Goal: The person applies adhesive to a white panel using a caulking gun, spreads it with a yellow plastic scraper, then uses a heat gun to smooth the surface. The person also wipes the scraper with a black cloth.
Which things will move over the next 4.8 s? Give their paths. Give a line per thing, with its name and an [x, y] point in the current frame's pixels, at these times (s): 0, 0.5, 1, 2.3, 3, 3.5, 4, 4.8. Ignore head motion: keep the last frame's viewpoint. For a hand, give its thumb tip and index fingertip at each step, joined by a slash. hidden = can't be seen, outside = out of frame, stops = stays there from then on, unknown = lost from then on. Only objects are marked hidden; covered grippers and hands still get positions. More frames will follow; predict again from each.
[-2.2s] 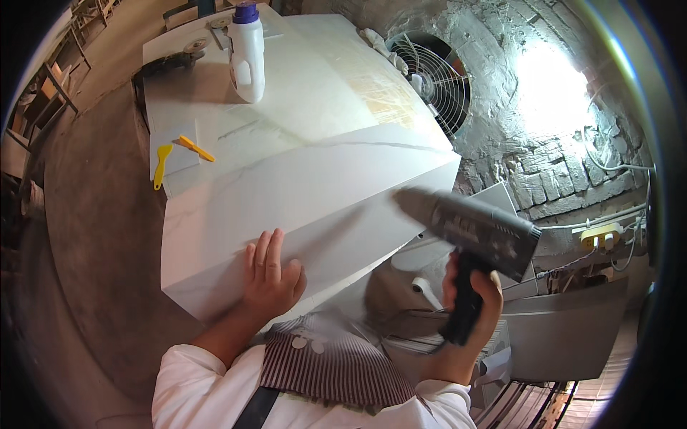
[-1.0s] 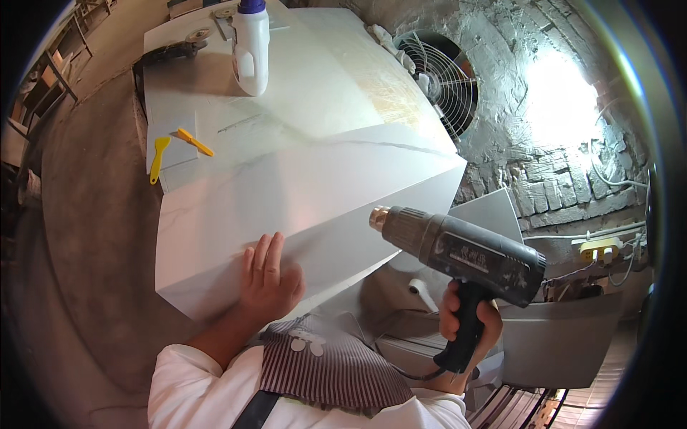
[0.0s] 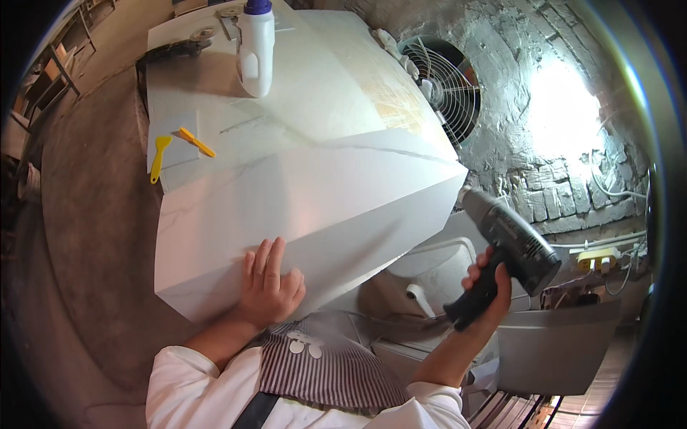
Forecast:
dark heat gun: [512, 240] [478, 268] [495, 299] [568, 303] [310, 261] [39, 316] [61, 217] [45, 160]
left hand: [297, 276]/[290, 271] [294, 274]/[287, 277] [296, 285]/[289, 284] [297, 286]/[290, 287] [300, 366]/[287, 317] [111, 341]/[99, 320] [117, 246]/[121, 239] [98, 197]/[95, 198]
right hand: [502, 274]/[485, 257] [486, 308]/[470, 278] [492, 320]/[476, 292] [533, 357]/[524, 316] [295, 364]/[285, 276] [311, 364]/[298, 360] [320, 349]/[320, 348] [362, 340]/[361, 335]

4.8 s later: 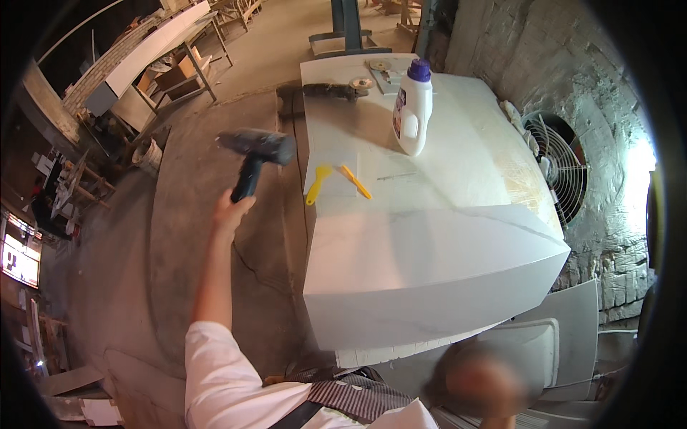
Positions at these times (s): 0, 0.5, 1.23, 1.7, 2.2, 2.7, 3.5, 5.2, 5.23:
dark heat gun: [258, 148] [316, 107] [332, 108] hidden hidden hidden hidden hidden hidden
yellow plastic scraper: [318, 183] [318, 183] [300, 189] [332, 323] outside hidden hidden hidden hidden
orange utility knife: [355, 181] [355, 181] [329, 176] outside outside hidden hidden hidden hidden
small white square tile: [333, 181] [333, 181] [315, 185] [381, 298] outside hidden hidden hidden hidden
left hand: [254, 199]/[247, 199] [323, 150]/[312, 143] [299, 191]/[299, 193] [336, 308]/[345, 293] outside unknown
right hand: [453, 386]/[452, 384] [384, 215]/[384, 216] [348, 207]/[345, 203] outside outside unknown

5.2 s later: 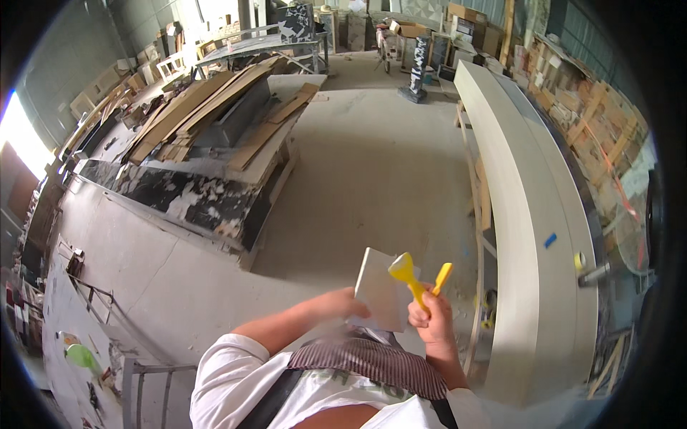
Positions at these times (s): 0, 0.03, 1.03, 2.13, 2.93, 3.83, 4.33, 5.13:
yellow plastic scraper: [411, 281] [418, 260] [427, 91] [311, 43] [220, 63] [216, 70] [220, 67] [274, 39]
orange utility knife: [441, 281] [447, 260] [437, 91] [315, 40] [222, 60] [217, 66] [223, 65] [282, 39]
small white square tile: [381, 291] [385, 269] [363, 76] [280, 55] [218, 69] [195, 86] [194, 87] hidden
left hand: [366, 313]/[371, 306] [368, 296]/[372, 291] [365, 98]/[365, 102] [287, 65]/[288, 67] [226, 75]/[225, 77] [204, 94]/[210, 93] [208, 82]/[211, 83] [279, 39]/[281, 41]
right hand: [421, 295]/[409, 290] [429, 274]/[417, 270] [432, 95]/[428, 96] [315, 42]/[314, 45] [225, 60]/[225, 63] [219, 66]/[220, 67] [223, 64]/[224, 68] [280, 44]/[277, 45]

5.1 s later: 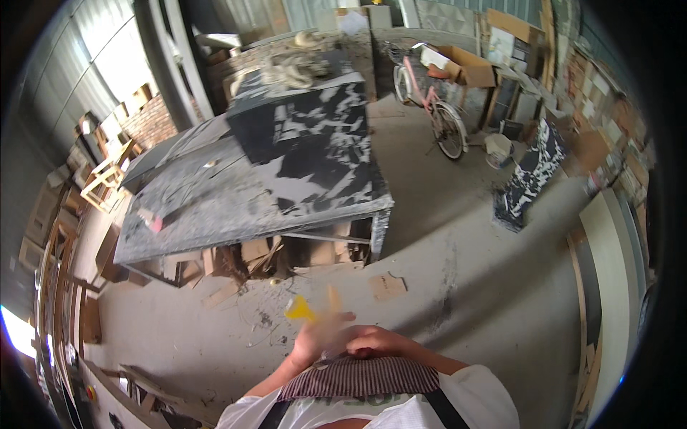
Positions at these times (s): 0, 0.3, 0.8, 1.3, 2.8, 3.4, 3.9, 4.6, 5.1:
yellow plastic scraper: [304, 312] [383, 238] [438, 150] [402, 116] [334, 101] [329, 104] [326, 99] [330, 95] [336, 98]
orange utility knife: [334, 301] [402, 238] [447, 150] [407, 115] [332, 100] [327, 103] [328, 99] [329, 93] [340, 96]
black cloth with white patches: hidden hidden [332, 106] [332, 106] [324, 102] [324, 102] [322, 105] [321, 91] [322, 95]
left hand: [328, 316]/[339, 318] [397, 250]/[399, 259] [446, 156]/[449, 163] [412, 117]/[416, 121] [339, 98]/[341, 100] [333, 101]/[338, 104] [331, 96]/[336, 101] [336, 93]/[341, 94] [343, 96]/[348, 96]
right hand: [349, 345]/[336, 340] [422, 285]/[414, 283] [482, 192]/[481, 194] [446, 112]/[441, 114] [314, 105]/[317, 108] [319, 105]/[322, 108] [324, 106]/[324, 111] [314, 93]/[313, 98] [328, 97]/[322, 99]

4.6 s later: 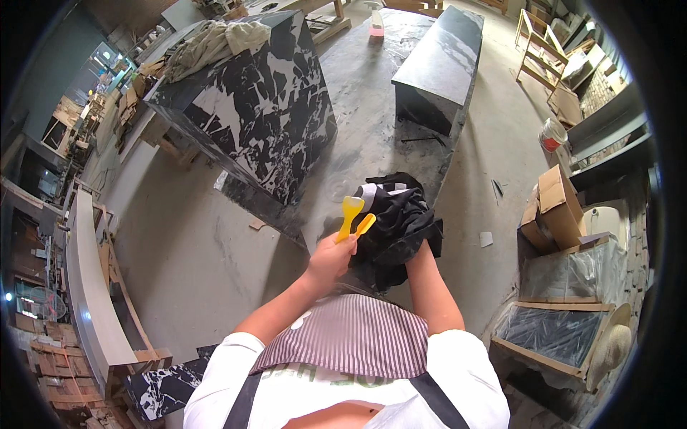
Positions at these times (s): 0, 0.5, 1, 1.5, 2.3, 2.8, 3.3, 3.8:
yellow plastic scraper: [348, 218] [361, 244] [370, 254] [368, 250] [365, 242] [351, 235] [350, 252] [373, 254]
orange utility knife: [364, 226] [366, 260] [340, 248] [367, 251] [351, 228] [313, 233] [319, 247] [352, 246]
left hand: [351, 238]/[349, 250] [357, 262]/[352, 271] [348, 268]/[347, 269] [367, 254]/[367, 242] [362, 247]/[358, 252] [339, 243]/[349, 248] [340, 259]/[347, 264] [366, 258]/[364, 268]
right hand: [383, 199]/[375, 194] [367, 227]/[370, 214] [367, 209]/[377, 201] [367, 206]/[379, 200] [359, 219]/[367, 203] [364, 206]/[368, 188] [403, 248]/[398, 239] [398, 241]/[389, 237]

